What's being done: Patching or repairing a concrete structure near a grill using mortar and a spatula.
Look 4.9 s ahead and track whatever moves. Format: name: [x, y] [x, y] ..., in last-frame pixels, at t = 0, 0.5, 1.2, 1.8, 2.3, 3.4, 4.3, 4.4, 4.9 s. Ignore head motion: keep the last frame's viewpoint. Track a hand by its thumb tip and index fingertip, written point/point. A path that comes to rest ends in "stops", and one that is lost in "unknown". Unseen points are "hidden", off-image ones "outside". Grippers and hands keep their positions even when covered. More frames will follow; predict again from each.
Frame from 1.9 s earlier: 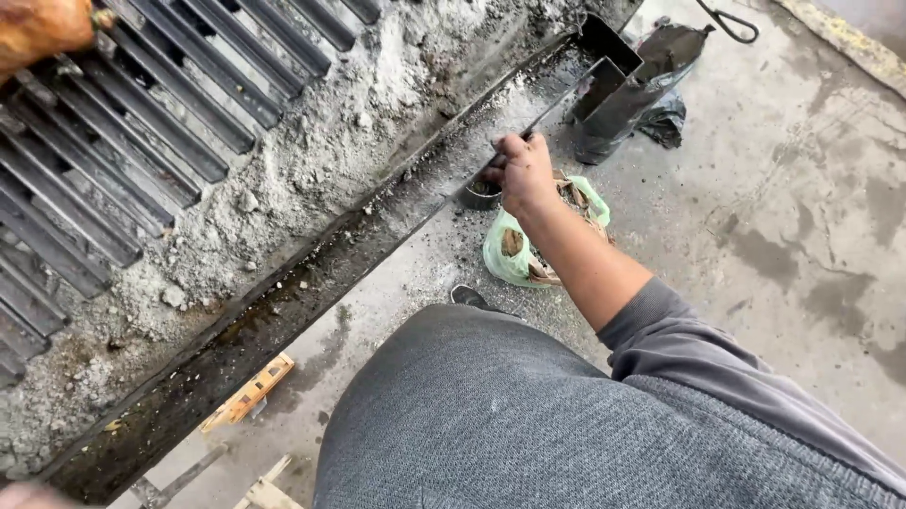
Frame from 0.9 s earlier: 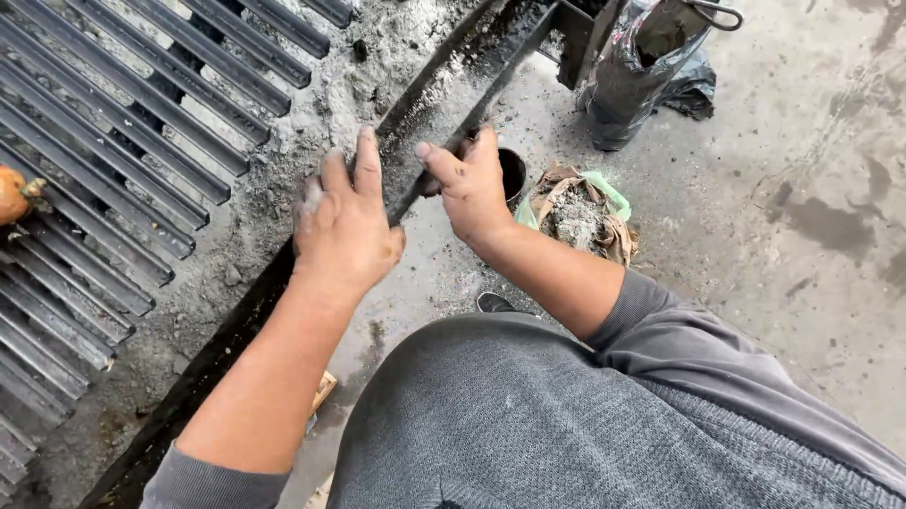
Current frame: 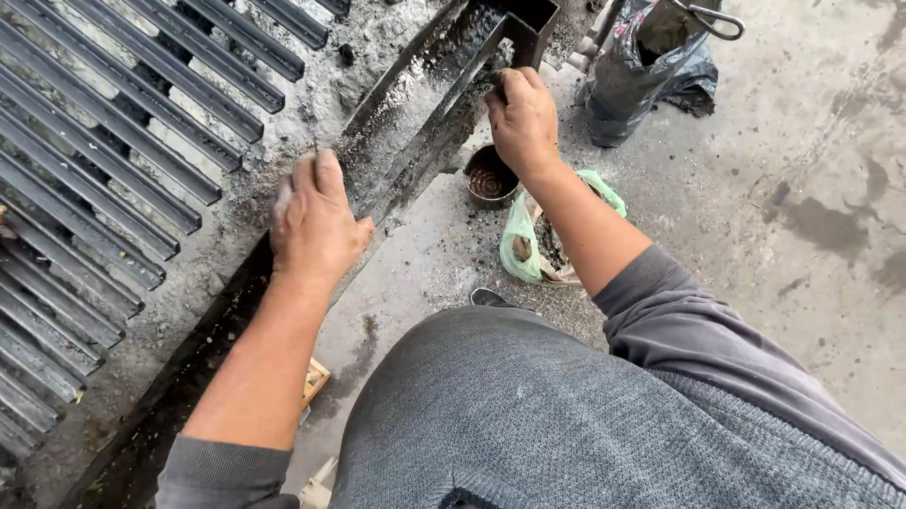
long metal drip tray: [361, 177] [371, 181] [380, 183] [392, 182] [397, 185] [388, 181] [398, 183] [400, 180] [393, 183]
left hand: [370, 223]/[324, 148] [376, 237]/[329, 159] [384, 240]/[340, 166] [365, 221]/[347, 165] [367, 219]/[349, 169] [387, 236]/[345, 164] [370, 223]/[349, 168] [372, 231]/[350, 171] [371, 234]/[349, 175]
right hand: [491, 97]/[500, 75] [500, 79]/[507, 71] [514, 47]/[508, 25] [508, 57]/[520, 38] [515, 86]/[528, 63] [498, 69]/[509, 68] [470, 32]/[475, 23] [470, 35]/[474, 22] [470, 70]/[469, 37]

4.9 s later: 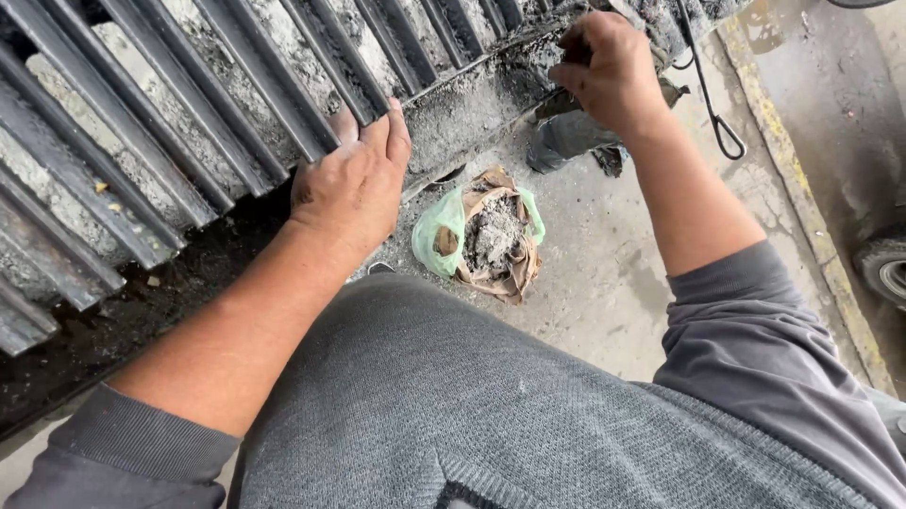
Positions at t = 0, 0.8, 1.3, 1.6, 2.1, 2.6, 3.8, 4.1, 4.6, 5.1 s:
long metal drip tray: [422, 139] [422, 155] [422, 152] [428, 156] [434, 160] [428, 149] [419, 137] stops
left hand: [380, 185]/[392, 105] [378, 181]/[392, 109] [381, 182]/[395, 117] [388, 189]/[403, 129] [393, 180]/[402, 144] [398, 185]/[407, 103] [418, 192]/[413, 97] [421, 192]/[415, 99] [425, 194]/[427, 105] [427, 190]/[423, 98]
right hand: [553, 76]/[575, 47] [582, 88]/[601, 80] [579, 79]/[604, 68] [589, 77]/[605, 76] [593, 78]/[611, 87] [581, 92]/[597, 84] [576, 113]/[568, 106] [578, 113]/[576, 107] [574, 111]/[579, 110] [573, 120]/[578, 117]

